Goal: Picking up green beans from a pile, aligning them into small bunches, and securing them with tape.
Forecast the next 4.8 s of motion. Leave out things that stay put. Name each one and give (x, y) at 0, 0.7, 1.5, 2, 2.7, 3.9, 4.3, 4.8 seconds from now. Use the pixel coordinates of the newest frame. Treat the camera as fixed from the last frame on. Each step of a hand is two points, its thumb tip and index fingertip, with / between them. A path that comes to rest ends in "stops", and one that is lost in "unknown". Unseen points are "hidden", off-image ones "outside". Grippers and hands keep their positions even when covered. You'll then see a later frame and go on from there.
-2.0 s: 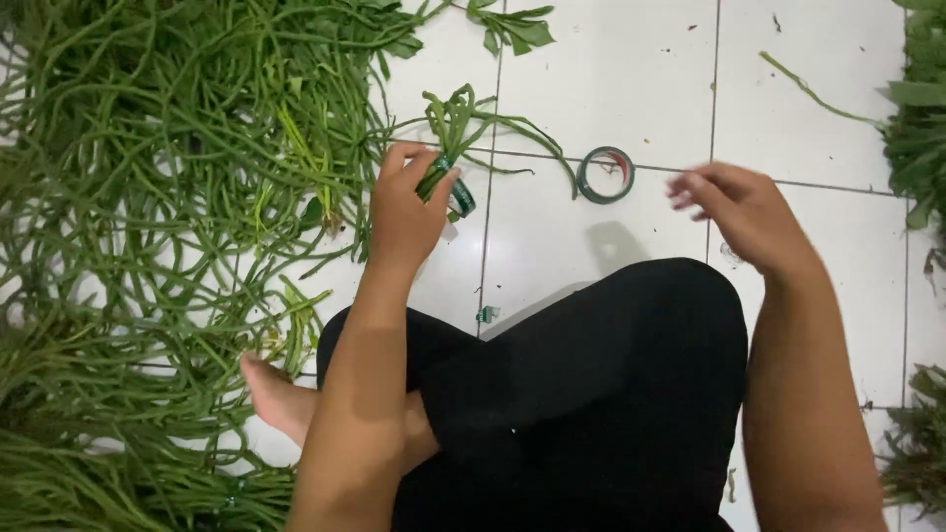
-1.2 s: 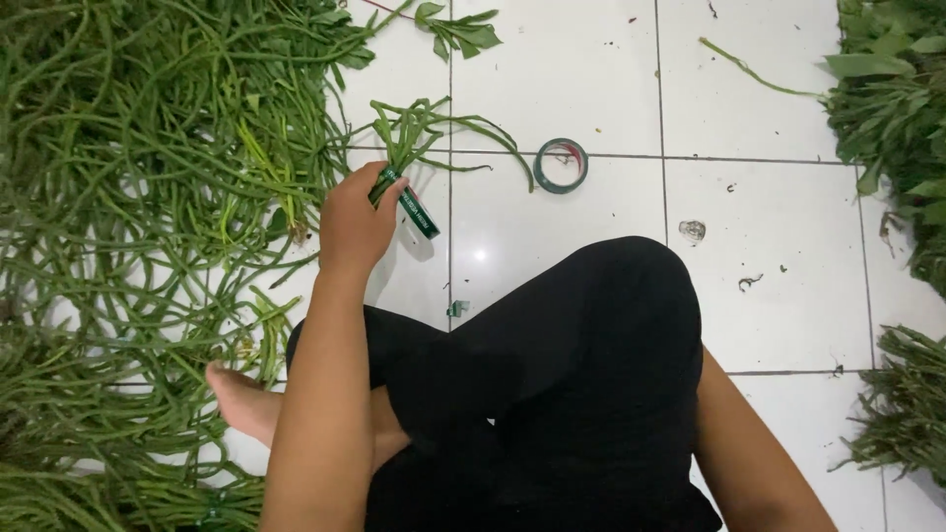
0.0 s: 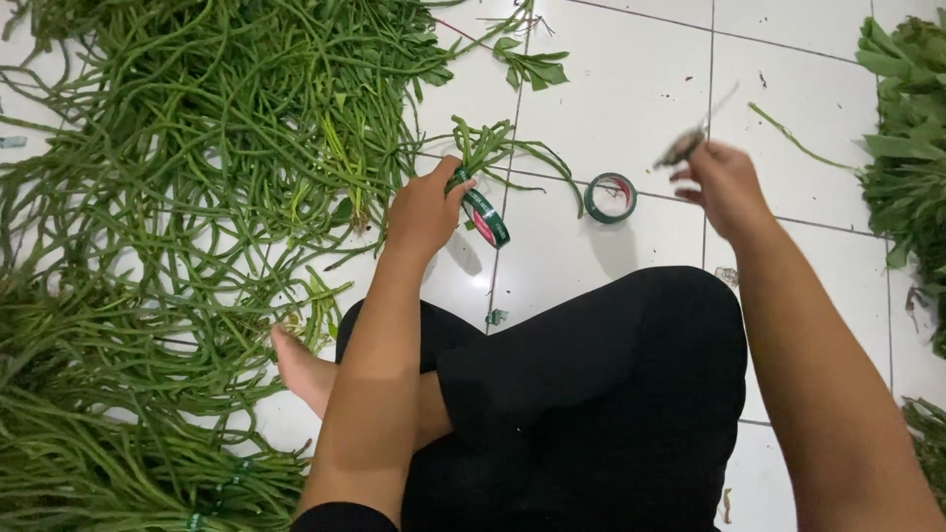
taped bunch of long green beans: (473, 157) (458, 150) (455, 151) (470, 161) (489, 176) (491, 186) stops
green printed tape roll: (485, 219) (469, 208) (481, 216) (479, 233) (481, 249) (480, 267) stops
black-handled scissors: (689, 140) (481, 212) (487, 196) (546, 198) (524, 212) (538, 205) (547, 219) (532, 219)
left hand: (468, 183)/(456, 165) (458, 174)/(443, 167) (457, 170)/(447, 165) (465, 189)/(458, 178) (477, 212)/(476, 197) (481, 241)/(479, 216) (476, 232)/(473, 224) (482, 227)/(473, 220)
right hand: (685, 140)/(681, 149) (478, 219)/(485, 209) (486, 210)/(493, 202) (558, 209)/(549, 203) (536, 225)/(527, 215) (552, 215)/(544, 208) (561, 215)/(558, 215) (480, 269)/(497, 267)

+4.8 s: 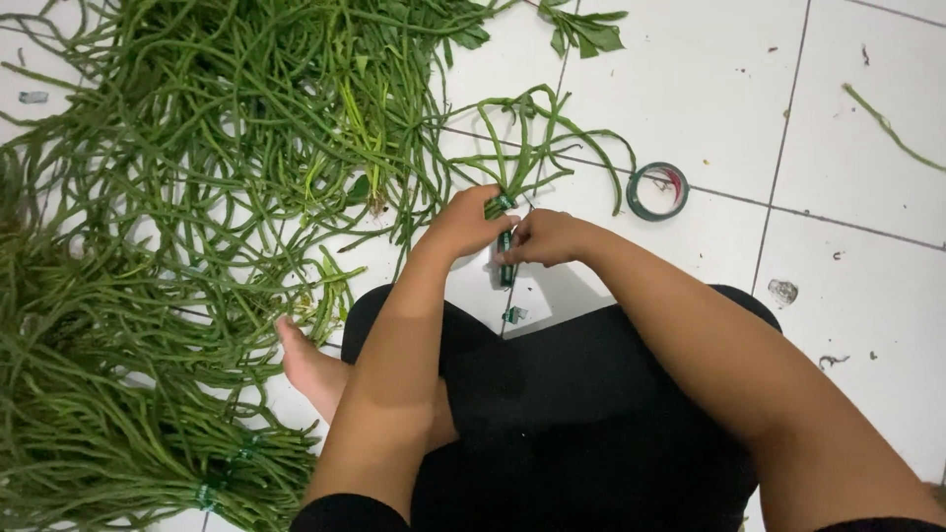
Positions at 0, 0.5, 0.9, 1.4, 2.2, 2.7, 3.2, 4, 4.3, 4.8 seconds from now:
taped bunch of long green beans: (517, 171) (440, 142) (240, 160) outside hidden hidden hidden hidden hidden hidden
green printed tape roll: (506, 259) (528, 235) (527, 241) (554, 200) (557, 162) (604, 157) (606, 159) (585, 149) (578, 146) (572, 145)
left hand: (510, 216)/(502, 208) (437, 155)/(428, 159) (196, 89)/(246, 105) outside (511, 248)/(456, 178) (576, 182)/(558, 127) (584, 195)/(562, 143) (570, 184)/(570, 149) (568, 178)/(578, 149) (563, 166)/(579, 144)
right hand: (504, 260)/(522, 258) (547, 245)/(551, 241) (542, 246)/(553, 246) (572, 206)/(584, 200) (580, 204)/(582, 186) (644, 169)/(632, 133) (651, 157)/(645, 133) (605, 189)/(627, 156) (605, 180)/(626, 154) (617, 172)/(626, 157)

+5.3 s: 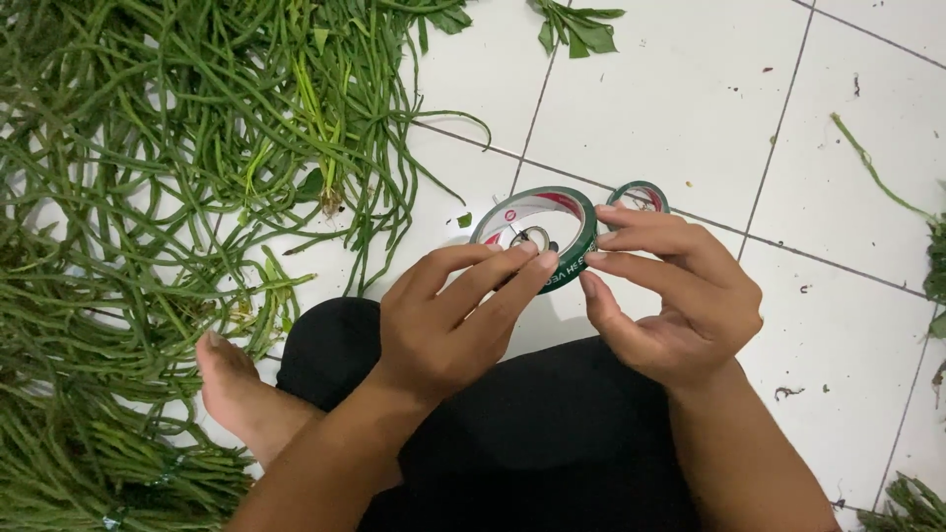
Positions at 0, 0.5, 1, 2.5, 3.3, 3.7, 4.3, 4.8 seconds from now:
green printed tape roll: (534, 239) (526, 240) (524, 283) (502, 340) (452, 333) (465, 296) (519, 254) (545, 264)
left hand: (520, 269)/(548, 258) (517, 267)/(540, 254) (520, 265)/(554, 254) (558, 285)/(560, 230) (506, 238)/(511, 228) (497, 219)/(505, 207) (272, 104)/(257, 72) (194, 162)/(169, 156)
right hand: (582, 275)/(600, 259) (586, 274)/(595, 256) (576, 271)/(578, 248) (554, 248)/(552, 256) (509, 274)/(527, 202) (506, 249)/(518, 186) (539, 235)/(538, 210) (559, 245)/(565, 198)

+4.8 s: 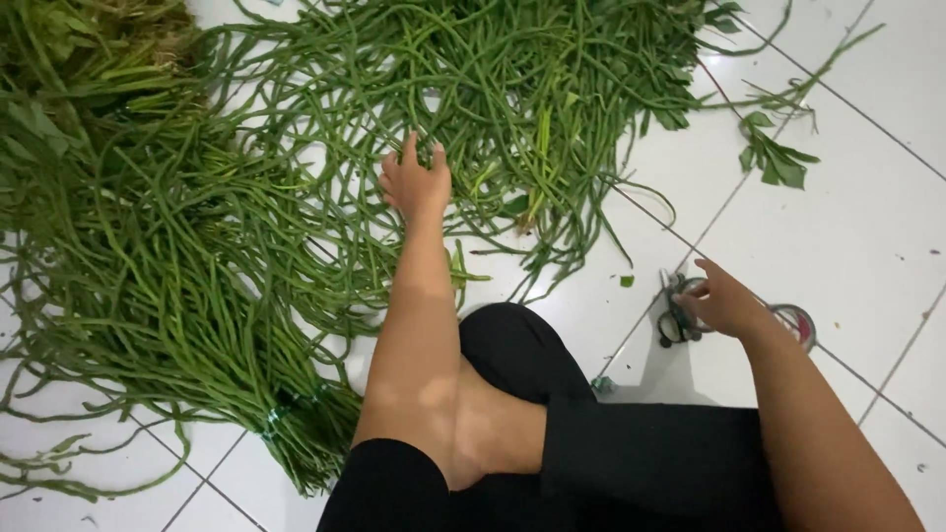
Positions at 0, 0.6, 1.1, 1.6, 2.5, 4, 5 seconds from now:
small thin plant scrap: hidden (493, 164) (661, 288) (859, 229) hidden hidden hidden
loose bunch of long green beans: hidden hidden hidden hidden hidden (652, 215) (630, 206)
left hand: (436, 145)/(413, 137) (506, 151)/(502, 162) (657, 306)/(643, 310) (599, 216)/(595, 217) (445, 140)/(421, 123) (611, 247)/(617, 251) (552, 185)/(508, 152)
right hand: (683, 301)/(696, 265) (673, 275)/(688, 259) (661, 259)/(643, 265) (883, 247)/(867, 232) (628, 247)/(624, 226) (661, 223)/(643, 228) (642, 221)/(623, 230)

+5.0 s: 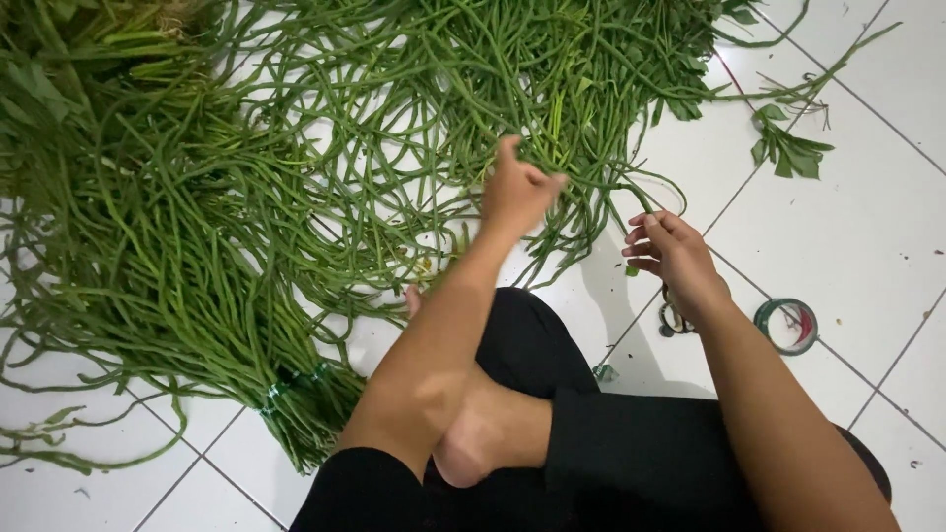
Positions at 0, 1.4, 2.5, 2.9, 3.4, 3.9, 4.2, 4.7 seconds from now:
loose bunch of long green beans: (640, 199) (708, 211) (620, 230) (623, 220) (712, 181) (669, 192) (642, 205) (626, 237)
left hand: (560, 175)/(516, 138) (609, 186)/(617, 214) (619, 181)/(627, 221) (590, 201)/(546, 195) (458, 188)/(446, 202) (574, 205)/(567, 198) (619, 254)/(609, 242) (640, 195)/(649, 228)
right hand: (651, 216)/(631, 224) (720, 216)/(697, 216) (640, 239)/(627, 274) (642, 236)/(620, 260) (715, 196)/(693, 211) (671, 204)/(645, 216) (642, 212)/(620, 223) (620, 260)/(619, 250)

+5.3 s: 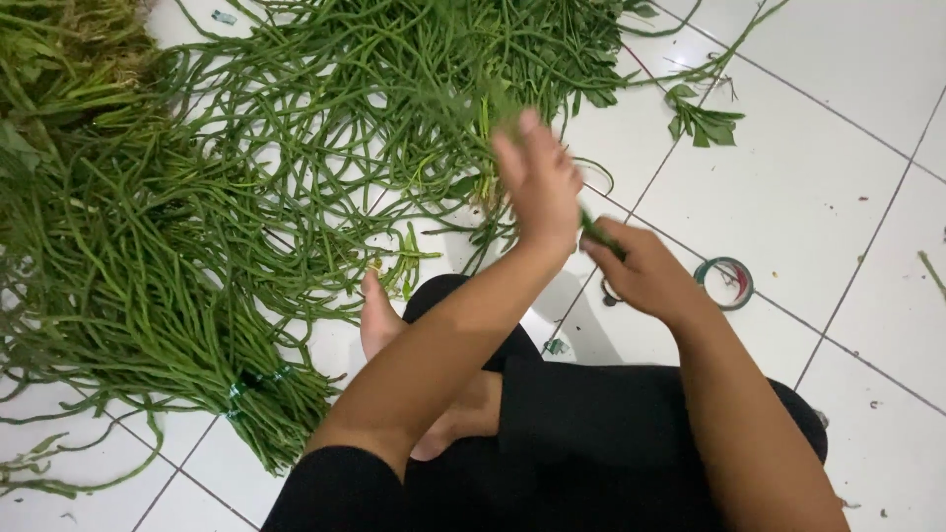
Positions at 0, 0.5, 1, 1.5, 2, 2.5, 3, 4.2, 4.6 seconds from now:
loose bunch of long green beans: (585, 222) (641, 186) (632, 192) (623, 192) (622, 197) (614, 191) (550, 232) (631, 191) (624, 190)
left hand: (527, 112)/(525, 117) (647, 107)/(624, 122) (493, 137)/(491, 118) (491, 151)/(485, 152) (603, 242)/(584, 218) (597, 195)/(582, 222) (493, 155)/(505, 170) (493, 177)/(498, 164) (502, 186)/(506, 172)
right hand: (583, 248)/(591, 258) (633, 210)/(617, 217) (615, 205)/(613, 222) (608, 208)/(603, 221) (612, 211)/(600, 217) (609, 210)/(597, 219) (573, 267)/(591, 283) (630, 206)/(610, 230) (624, 206)/(602, 231)

